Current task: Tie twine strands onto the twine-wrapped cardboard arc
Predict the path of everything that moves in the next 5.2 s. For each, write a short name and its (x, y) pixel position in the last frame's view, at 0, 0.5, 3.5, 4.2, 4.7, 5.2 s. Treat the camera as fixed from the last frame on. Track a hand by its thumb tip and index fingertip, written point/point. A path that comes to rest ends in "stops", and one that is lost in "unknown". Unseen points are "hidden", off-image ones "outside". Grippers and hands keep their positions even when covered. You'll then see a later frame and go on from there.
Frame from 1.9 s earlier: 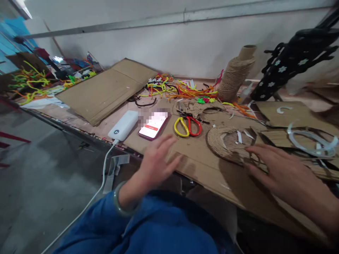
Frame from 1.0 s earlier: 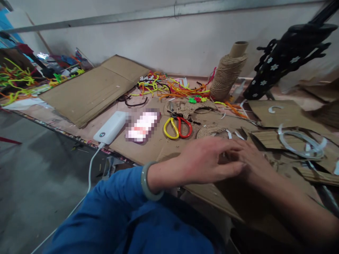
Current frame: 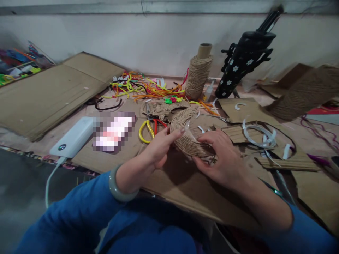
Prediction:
twine-wrapped cardboard arc: (180, 131) (184, 136) (189, 144) (185, 142) (185, 142) (184, 157)
loose twine strand: (208, 157) (200, 141) hidden (211, 156) (210, 157) (208, 161)
left hand: (186, 131)/(185, 128) (195, 146)/(196, 141) (202, 152)/(202, 148) (202, 151)/(203, 146) (202, 153)/(202, 146) (197, 147)/(195, 146)
right hand: (197, 152)/(197, 143) (200, 138)/(198, 134) unknown

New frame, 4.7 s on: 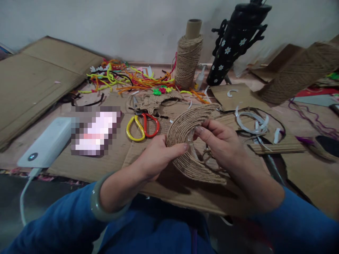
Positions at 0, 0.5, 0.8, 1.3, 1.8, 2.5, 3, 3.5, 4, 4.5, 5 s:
twine-wrapped cardboard arc: (177, 137) (177, 153) (178, 154) (179, 156) (177, 140) (182, 140) (173, 131) (170, 121) (169, 125) (170, 122) (166, 122)
loose twine strand: (204, 152) (202, 157) (202, 160) (202, 162) (200, 158) (201, 147) (192, 139) (192, 141) stops
left hand: (196, 149)/(195, 140) (190, 143)/(188, 141) (189, 141)/(186, 139) (195, 145)/(188, 143) (196, 148)/(189, 146) (195, 146)/(193, 145) (186, 139)/(186, 137) (187, 135)/(186, 132) (187, 142)/(190, 131) (187, 138)/(187, 132) (187, 138)/(186, 130)
right hand: (195, 129)/(194, 135) (190, 142)/(188, 145) (188, 143)/(186, 143) (189, 142)/(191, 145) (189, 139)/(191, 146) (194, 130)/(194, 139) (192, 143)/(189, 146) (192, 146)/(188, 148) (192, 143)/(190, 149) (192, 143)/(188, 147) (191, 143)/(187, 147)

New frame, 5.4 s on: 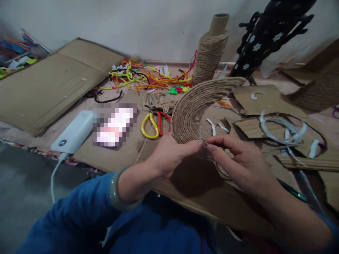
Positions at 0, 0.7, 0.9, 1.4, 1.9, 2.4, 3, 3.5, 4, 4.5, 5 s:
loose twine strand: (206, 144) (207, 143) (205, 144) (213, 144) (215, 144) (224, 141) (217, 141) (214, 147) (214, 147) (207, 147) (220, 143)
right hand: (208, 146)/(201, 148) (208, 147)/(204, 148) (207, 147)/(202, 148) (216, 145)/(209, 146) (220, 147)/(215, 146) (224, 139)/(223, 144) (217, 141)/(215, 145) (213, 147)/(213, 152) (213, 148)/(212, 151) (208, 149)/(207, 155) (221, 142)/(217, 148)

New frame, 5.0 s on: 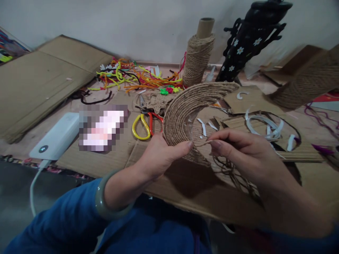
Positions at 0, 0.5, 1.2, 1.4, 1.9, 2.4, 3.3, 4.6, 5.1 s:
twine-wrapped cardboard arc: (175, 123) (181, 129) (183, 132) (179, 130) (173, 121) (172, 119) (174, 126) (182, 132) (181, 131)
loose twine strand: (208, 142) (197, 144) (196, 146) (197, 139) (197, 132) (195, 131) (200, 135) stops
left hand: (196, 143)/(196, 131) (200, 150)/(200, 141) (202, 152)/(204, 141) (201, 149)/(201, 138) (194, 138)/(197, 130) (195, 136)/(198, 126) (197, 137)/(203, 129) (203, 147)/(208, 138) (201, 148)/(210, 141)
right hand: (209, 141)/(206, 146) (198, 140)/(199, 143) (197, 140)/(198, 145) (203, 137)/(197, 139) (200, 143)/(197, 142) (198, 142)/(193, 142) (204, 139)/(199, 135) (201, 139)/(200, 137) (205, 136)/(204, 144)

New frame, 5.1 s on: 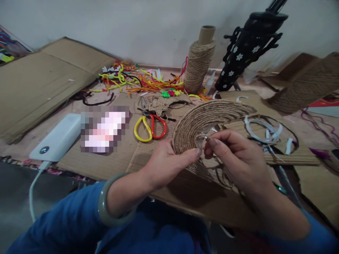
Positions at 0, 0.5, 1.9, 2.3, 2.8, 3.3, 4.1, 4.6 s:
twine-wrapped cardboard arc: (184, 134) (188, 138) (182, 135) (184, 135) (184, 136) (187, 139) (182, 136) (189, 144)
loose twine strand: (206, 139) (206, 139) (204, 140) (209, 140) (208, 139) (209, 138) (205, 139) (204, 150)
left hand: (205, 151)/(213, 144) (210, 155)/(215, 151) (200, 144)/(197, 143) (201, 146)/(198, 143) (201, 146)/(197, 145) (206, 150)/(203, 146) (201, 143)/(194, 139) (208, 157)/(202, 153)
right hand: (208, 139)/(207, 147) (205, 137)/(211, 142) (204, 143)/(205, 146) (212, 140)/(211, 148) (209, 139)/(211, 151) (210, 135)/(213, 150) (206, 140)/(204, 145) (200, 145)/(208, 159)

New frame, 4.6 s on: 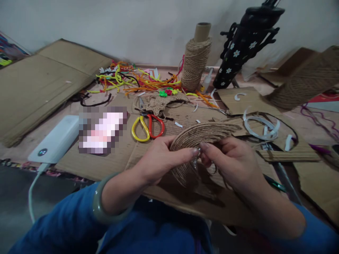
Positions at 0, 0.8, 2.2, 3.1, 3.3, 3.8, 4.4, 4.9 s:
twine-wrapped cardboard arc: (184, 143) (182, 142) (170, 130) (163, 122) (164, 124) (166, 125) (170, 127) (171, 126)
loose twine strand: (200, 148) (199, 147) (188, 153) (185, 148) (190, 147) (181, 148) (190, 147) (200, 139)
left hand: (203, 155)/(198, 151) (201, 151)/(195, 151) (183, 130)/(179, 133) (174, 121)/(174, 123) (175, 123)/(174, 122) (178, 125)/(177, 123) (182, 126)/(183, 128) (192, 138)/(194, 130)
right hand: (195, 143)/(204, 157) (197, 142)/(202, 162) (189, 154)/(192, 164) (190, 157)/(186, 156) (194, 155)/(186, 152) (185, 158)/(180, 154) (194, 151)/(188, 154) (205, 146)/(199, 143)

